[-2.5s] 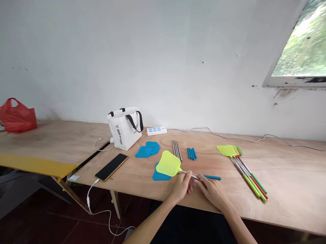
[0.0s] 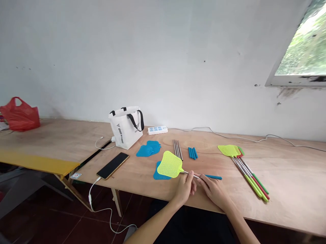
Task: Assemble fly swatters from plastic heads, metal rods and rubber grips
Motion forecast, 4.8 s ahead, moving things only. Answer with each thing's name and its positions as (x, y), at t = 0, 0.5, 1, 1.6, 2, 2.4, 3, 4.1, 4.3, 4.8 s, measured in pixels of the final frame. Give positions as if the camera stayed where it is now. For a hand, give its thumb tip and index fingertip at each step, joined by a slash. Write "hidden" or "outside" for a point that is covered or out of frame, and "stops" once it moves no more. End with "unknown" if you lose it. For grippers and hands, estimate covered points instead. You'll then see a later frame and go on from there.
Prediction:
lime green telescopic fly swatter: (185, 172) (184, 172) (155, 159) (170, 160) (183, 170) (182, 170) (189, 167) (194, 172) stops
left hand: (193, 170)/(199, 182) (191, 168)/(199, 178) (129, 141)/(134, 150) (167, 153)/(175, 159) (187, 166)/(195, 175) (188, 167)/(194, 176) (200, 180)/(203, 187) (203, 187)/(202, 195) (203, 188)/(202, 195) (202, 182)/(202, 194)
right hand: (199, 180)/(196, 181) (199, 179)/(197, 181) (204, 180)/(204, 183) (198, 178)/(198, 182) (193, 180)/(191, 179) (193, 179)/(190, 178) (204, 177)/(198, 171) (201, 178)/(196, 174) (199, 178)/(196, 179) (200, 179)/(197, 181)

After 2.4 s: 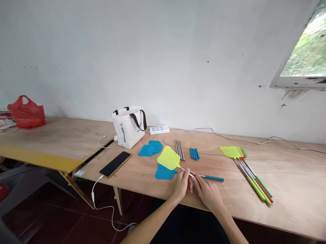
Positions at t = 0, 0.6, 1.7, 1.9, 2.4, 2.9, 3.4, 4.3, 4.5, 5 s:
lime green telescopic fly swatter: (184, 170) (191, 167) (196, 172) stops
blue telescopic fly swatter: (185, 174) (185, 174) (186, 175) (187, 174) (184, 176) (184, 171) (182, 170) (168, 161) (167, 164) (187, 172)
left hand: (189, 167)/(195, 176) (202, 180)/(205, 188) (204, 188)/(203, 196) (204, 188)/(203, 196) (204, 183)/(204, 195) (185, 166)/(193, 168) (177, 162)/(185, 171) (131, 146)/(140, 150) (124, 148)/(134, 156) (181, 163)/(189, 171)
right hand: (194, 180)/(191, 179) (206, 178)/(199, 171) (203, 179)/(197, 175) (200, 178)/(198, 179) (202, 180)/(198, 182) (198, 180)/(192, 176) (195, 179)/(193, 178) (216, 177)/(215, 179) (212, 178)/(211, 180) (194, 180)/(188, 175)

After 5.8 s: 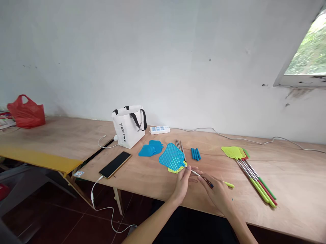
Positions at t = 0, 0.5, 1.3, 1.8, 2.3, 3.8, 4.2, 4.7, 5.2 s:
blue telescopic fly swatter: (193, 171) (182, 158) (181, 162) (190, 175) (190, 174) (189, 171) (192, 173) stops
left hand: (189, 164)/(197, 170) (148, 144)/(153, 151) (133, 145)/(144, 150) (192, 172)/(205, 178) (188, 166)/(198, 176) (189, 166)/(201, 171) (193, 169)/(205, 175) (190, 166)/(201, 174) (187, 165)/(197, 171)
right hand: (199, 178)/(195, 175) (225, 175)/(224, 176) (234, 177)/(233, 178) (201, 183)/(198, 181) (198, 181)/(195, 177) (198, 181)/(193, 179) (202, 182)/(196, 179) (206, 181)/(204, 182) (206, 181)/(202, 180)

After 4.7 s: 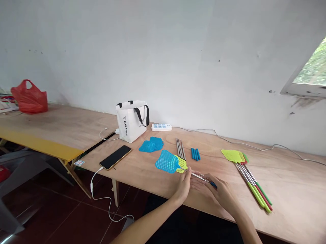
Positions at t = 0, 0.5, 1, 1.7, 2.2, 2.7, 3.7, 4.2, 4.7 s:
left hand: (190, 165)/(200, 174) (187, 164)/(196, 170) (190, 166)/(199, 172) (206, 182)/(206, 198) (203, 181)/(200, 195) (201, 185)/(198, 197) (201, 185)/(197, 196) stops
right hand: (205, 181)/(203, 182) (204, 181)/(200, 180) (204, 181)/(196, 175) (208, 183)/(198, 179) (202, 182)/(196, 177) (201, 185)/(198, 189) stops

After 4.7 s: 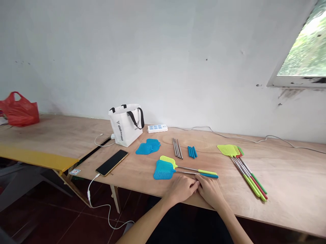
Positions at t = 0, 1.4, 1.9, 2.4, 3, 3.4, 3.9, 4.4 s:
lime green telescopic fly swatter: (187, 169) (187, 169) (186, 171) (230, 164) (233, 166) (235, 165) (231, 165) (228, 165)
blue telescopic fly swatter: (183, 172) (183, 172) (184, 173) (239, 159) (231, 167) (231, 167) (229, 166) (226, 167)
right hand: (199, 182)/(196, 185) (199, 181)/(196, 184) (199, 178)/(195, 179) (247, 170)/(246, 171) (239, 176)/(235, 179) (237, 175)/(231, 170) (238, 175)/(230, 166) (236, 173)/(231, 166)

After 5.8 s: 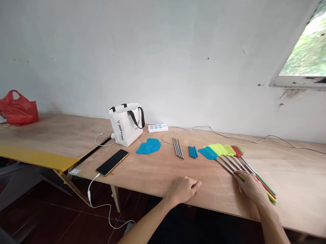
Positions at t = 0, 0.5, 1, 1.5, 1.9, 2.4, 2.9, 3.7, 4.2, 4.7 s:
lime green telescopic fly swatter: (228, 165) (232, 165) (233, 165) (237, 165) (241, 165) (239, 165) (241, 169) stops
blue telescopic fly swatter: (224, 167) (228, 165) (230, 166) (235, 165) (238, 166) (236, 165) (236, 169) stops
blue plastic swatter head: (144, 149) (144, 149) (144, 149) (144, 149) (144, 149) (144, 149) (144, 149) (144, 150) (148, 152) (157, 158)
left hand: (200, 183)/(197, 197) (201, 183)/(197, 197) (201, 184)/(197, 196) (200, 184)/(197, 197) (200, 183)/(196, 196) (200, 183)/(197, 197) (201, 184)/(197, 195) (157, 156)/(156, 152) stops
right hand: (235, 175)/(232, 174) (238, 173)/(236, 168) (241, 176)/(243, 170) (242, 174)/(242, 169) (244, 173)/(241, 167) (241, 174)/(241, 167) (206, 176)/(202, 167) stops

